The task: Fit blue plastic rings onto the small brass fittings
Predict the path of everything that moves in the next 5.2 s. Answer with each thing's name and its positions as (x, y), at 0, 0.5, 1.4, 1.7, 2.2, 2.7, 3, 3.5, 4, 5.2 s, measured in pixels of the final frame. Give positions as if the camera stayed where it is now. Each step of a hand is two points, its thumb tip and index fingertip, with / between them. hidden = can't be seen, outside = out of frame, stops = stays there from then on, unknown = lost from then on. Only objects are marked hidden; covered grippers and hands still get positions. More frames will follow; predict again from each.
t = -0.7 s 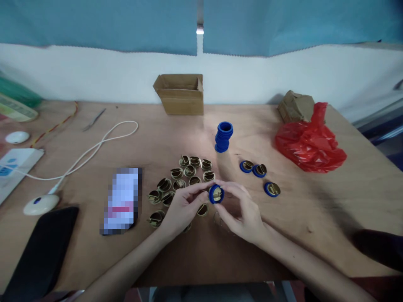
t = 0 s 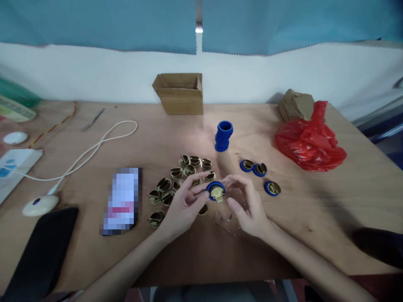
blue plastic ring: (215, 190) (217, 192) (217, 193) (218, 195) (220, 191) (215, 192) (208, 185) (209, 186) (210, 188) (212, 190)
small brass fitting: (217, 194) (218, 195) (217, 194) (219, 201) (222, 197) (216, 190) (208, 183) (209, 184) (210, 185) (212, 187)
left hand: (212, 192)/(210, 175) (213, 196)/(212, 178) (213, 196)/(214, 180) (213, 195)/(215, 185) (214, 199)/(220, 188) (214, 198)/(213, 198) (206, 189)/(204, 190) (208, 191)/(205, 191) (209, 192)/(207, 192) (211, 194)/(209, 194)
right hand: (227, 199)/(228, 178) (226, 193)/(225, 184) (226, 192)/(227, 185) (225, 193)/(225, 185) (227, 186)/(229, 180) (228, 184)/(228, 181) (221, 222)/(227, 212) (218, 225)/(224, 218) (218, 222)/(224, 218) (215, 217)/(222, 215)

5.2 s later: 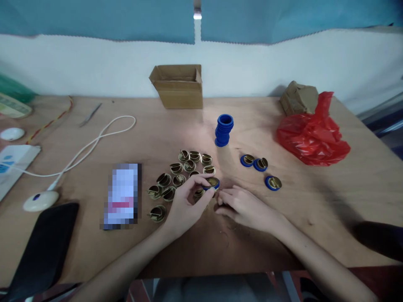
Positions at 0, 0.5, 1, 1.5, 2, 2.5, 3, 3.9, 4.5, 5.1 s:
blue plastic ring: (212, 185) (212, 185) (212, 184) (212, 184) (212, 184) (212, 185) (213, 185) (216, 195) (216, 201) (217, 202)
small brass fitting: (213, 182) (213, 183) (213, 183) (213, 183) (213, 183) (213, 182) (213, 183) (217, 194) (219, 201) (220, 202)
thin wire retaining clip: hidden hidden hidden hidden hidden (218, 197) (220, 199) (227, 195) (223, 198) (222, 200)
left hand: (211, 189)/(210, 189) (211, 190)/(210, 189) (211, 190)/(209, 190) (211, 189)/(210, 189) (211, 189)/(209, 189) (211, 190)/(210, 189) (211, 190)/(210, 190) (217, 202)/(214, 183) (215, 205)/(219, 190) (215, 207)/(218, 192)
right hand: (216, 211)/(222, 210) (219, 215)/(227, 209) (219, 207)/(222, 209) (218, 207)/(222, 208) (228, 204)/(220, 202) (221, 202)/(222, 205) (223, 191)/(222, 199) (226, 185)/(231, 194) (221, 192)/(226, 199) (218, 195)/(227, 202)

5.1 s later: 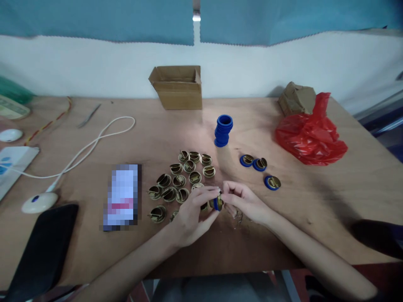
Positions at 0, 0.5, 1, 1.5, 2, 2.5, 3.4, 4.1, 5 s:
blue plastic ring: (217, 202) (217, 204) (217, 201) (218, 199) (217, 197) (218, 196) (225, 204) (226, 192) (225, 168)
small brass fitting: (220, 202) (220, 203) (219, 201) (220, 197) (219, 196) (220, 195) (222, 204) (225, 189) (226, 166)
left hand: (216, 207)/(219, 192) (217, 209)/(220, 192) (216, 206)/(220, 190) (219, 206)/(220, 189) (219, 205)/(222, 190) (222, 206)/(216, 188) (218, 209)/(227, 190) (219, 204)/(225, 185) (218, 203)/(222, 204)
right hand: (218, 195)/(227, 201) (219, 198)/(229, 203) (220, 197)/(227, 202) (222, 191)/(226, 201) (221, 188)/(224, 199) (222, 188)/(226, 188) (220, 213)/(217, 205) (229, 185)/(230, 191) (228, 177)/(228, 168)

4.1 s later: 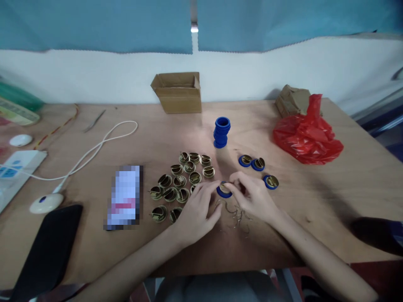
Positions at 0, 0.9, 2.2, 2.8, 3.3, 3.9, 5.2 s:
blue plastic ring: (224, 190) (224, 168) (233, 155) stops
small brass fitting: (224, 188) (224, 166) (233, 152) stops
blue plastic ring: (223, 122) (223, 122) (222, 121) (211, 170) (211, 170) (219, 180) (216, 187)
small brass fitting: (208, 172) (208, 172) (208, 172) (211, 169) (211, 169) (219, 179) (217, 190)
left hand: (219, 203)/(224, 184) (217, 202)/(221, 203) (210, 189)/(211, 178) (208, 189)/(211, 184) (207, 188)/(210, 182) (208, 189)/(210, 182) (206, 188)/(213, 184)
right hand: (227, 184)/(229, 189) (227, 177)/(226, 168) (221, 125)/(220, 115) (213, 175)/(207, 163) (211, 176)/(205, 164) (220, 184)/(215, 177) (219, 199)/(214, 174)

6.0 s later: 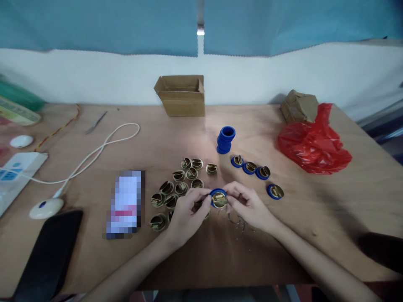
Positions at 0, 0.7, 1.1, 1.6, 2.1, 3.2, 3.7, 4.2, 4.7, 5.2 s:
blue plastic ring: (219, 197) (218, 193) (219, 191) (217, 191) (215, 195) (213, 190) (213, 191) (213, 195) stops
small brass fitting: (219, 200) (220, 194) (220, 193) (218, 199) (217, 200) (213, 188) (213, 188) (213, 194) (214, 195) (215, 197)
thin wire retaining clip: hidden hidden hidden hidden hidden hidden hidden (223, 203) (225, 195) (228, 194)
left hand: (207, 197)/(213, 195) (211, 200)/(215, 183) (211, 199)/(217, 186) (208, 195)/(214, 189) (211, 198)/(215, 196) (211, 199)/(211, 195) (212, 199)/(213, 195) (215, 203)/(207, 192) (214, 203)/(208, 191) (215, 204)/(211, 193)
right hand: (225, 197)/(221, 197) (225, 198)/(218, 187) (226, 191)/(219, 190) (225, 194)/(220, 190) (225, 198)/(218, 191) (222, 201)/(229, 200) (221, 204)/(227, 203) (225, 204)/(231, 208) (226, 195)/(231, 195) (232, 187)/(234, 194)

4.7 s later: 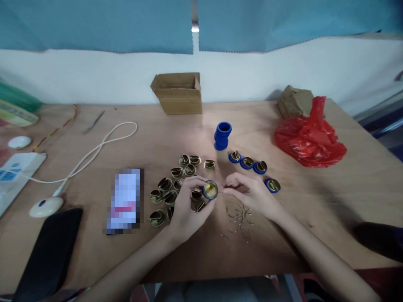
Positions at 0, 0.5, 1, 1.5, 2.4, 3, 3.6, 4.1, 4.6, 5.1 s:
blue plastic ring: (210, 190) (212, 192) (217, 199) (219, 200) (216, 200) (219, 196) (219, 199) (220, 198) (216, 198) (219, 208)
small brass fitting: (211, 190) (212, 191) (218, 197) (220, 199) (218, 199) hidden hidden hidden (214, 202) (221, 207)
left hand: (212, 197)/(205, 185) (212, 199)/(208, 187) (218, 205)/(214, 193) (220, 208)/(216, 194) (217, 209)/(219, 191) (210, 206)/(219, 200) (209, 206)/(219, 201) (208, 207)/(219, 201) (210, 205)/(215, 197) (219, 215)/(219, 201)
right hand: (223, 189)/(228, 190) (228, 181)/(231, 188) (225, 190)/(227, 196) (223, 196)/(226, 199) (218, 208)/(230, 207) (217, 207)/(219, 215) (218, 209)/(218, 217) (216, 208)/(216, 215) (219, 205)/(225, 205) (222, 199)/(229, 203)

